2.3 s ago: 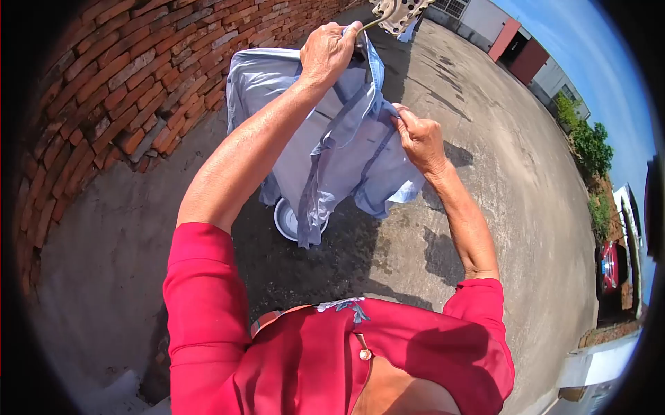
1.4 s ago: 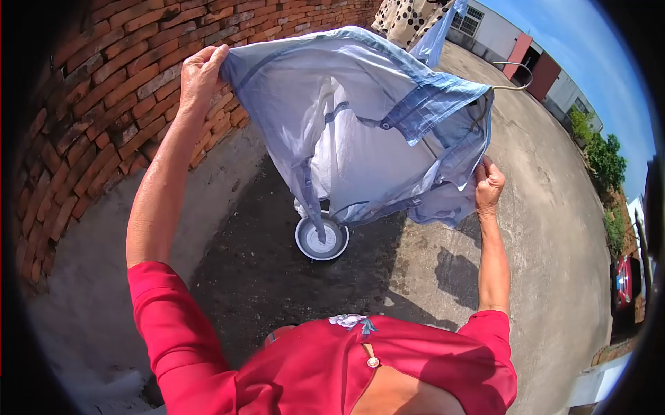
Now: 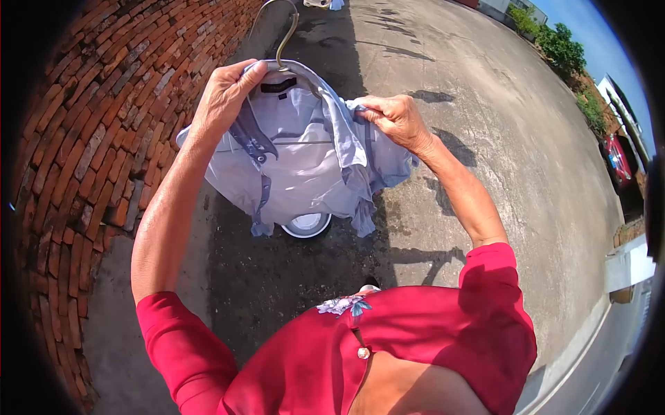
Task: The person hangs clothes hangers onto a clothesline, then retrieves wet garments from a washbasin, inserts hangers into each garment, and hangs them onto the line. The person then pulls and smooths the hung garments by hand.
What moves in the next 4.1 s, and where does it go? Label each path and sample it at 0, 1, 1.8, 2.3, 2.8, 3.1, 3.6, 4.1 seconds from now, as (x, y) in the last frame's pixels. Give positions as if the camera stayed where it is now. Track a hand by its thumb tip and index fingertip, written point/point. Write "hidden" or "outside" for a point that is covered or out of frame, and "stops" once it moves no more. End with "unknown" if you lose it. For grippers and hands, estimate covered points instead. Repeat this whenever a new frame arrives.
light blue short-sleeved shirt: (301, 156) (250, 114) (212, 149) (232, 152) (257, 156) (273, 158) (385, 180) (423, 193)
metal wire hanger: (281, 71) (237, 55) (179, 62) (168, 94) (161, 122) (159, 137) (225, 63) outside
left hand: (271, 64)/(274, 75) outside unknown
right hand: (363, 112)/(355, 103) (322, 142)/(327, 119) (301, 86)/(301, 74) unknown

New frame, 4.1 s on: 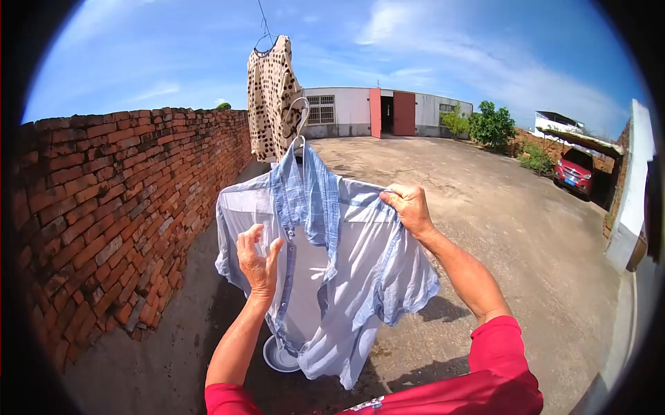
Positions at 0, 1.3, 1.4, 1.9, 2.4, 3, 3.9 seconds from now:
light blue short-sleeved shirt: (322, 259) (223, 158) (231, 176) (235, 194) (200, 215) (336, 117) (336, 117)
left hand: (283, 236)/(260, 223) (156, 134)/(153, 130) (155, 152)/(152, 148) (105, 235)/(102, 229) unknown
right hand: (382, 195)/(386, 199) (294, 21)/(313, 12) (296, 61)/(323, 43) (337, 203)/(338, 206) (317, 266)/(317, 260) (391, 273)/(387, 277) (391, 205)/(390, 207)

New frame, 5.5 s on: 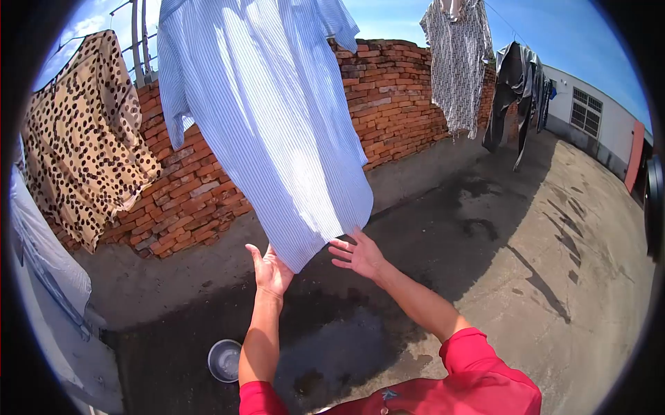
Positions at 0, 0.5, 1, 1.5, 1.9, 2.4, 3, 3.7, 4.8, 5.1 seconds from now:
blue striped shirt: (270, 114) (238, 107) (232, 109) (246, 90) (257, 104) (252, 92) (235, 113) (235, 84) (261, 139) (238, 93)
left hand: (250, 241)/(283, 233) (152, 93)/(159, 96) (53, 139)/(53, 127) (170, 95)/(179, 108) (212, 170)/(197, 165) (196, 154)/(189, 150) (213, 172)/(218, 168) (199, 142)/(195, 146) (236, 176)/(222, 184) (260, 200)/(254, 202)
right hand: (353, 226)/(340, 229) (315, 214)/(312, 208) (330, 212)/(327, 209) (330, 162)/(323, 162) (347, 175)/(342, 173) (358, 131)/(355, 128) (282, 109)/(276, 109) (283, 144)/(276, 148) (318, 160)/(312, 172) (302, 153)/(296, 160)

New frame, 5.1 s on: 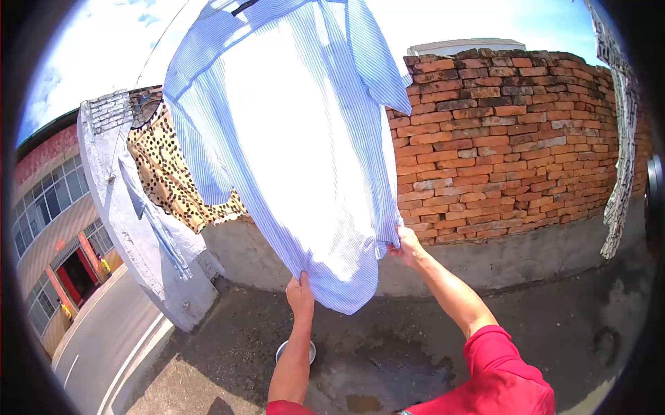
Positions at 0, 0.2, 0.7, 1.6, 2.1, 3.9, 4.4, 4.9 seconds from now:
blue striped shirt: (296, 145) (285, 139) (311, 191) (325, 181) stops
black and white patterned shirt: (621, 135) (621, 135) (621, 135) (621, 135) (621, 135) (621, 135) (621, 135) (613, 88)
left hand: (299, 274)/(300, 271) (278, 291)/(280, 290) (279, 308)/(280, 304) (176, 263)/(174, 262) (172, 255)/(171, 252) (265, 336)/(269, 341) (558, 202)/(559, 217) (579, 183)/(578, 185)
right hand: (392, 223)/(385, 229) (404, 218)/(400, 226) (430, 244)/(429, 246) (239, 286)/(243, 288) (214, 225)/(223, 224) (436, 375)/(431, 376) (623, 201)/(620, 200) (624, 200)/(620, 200)

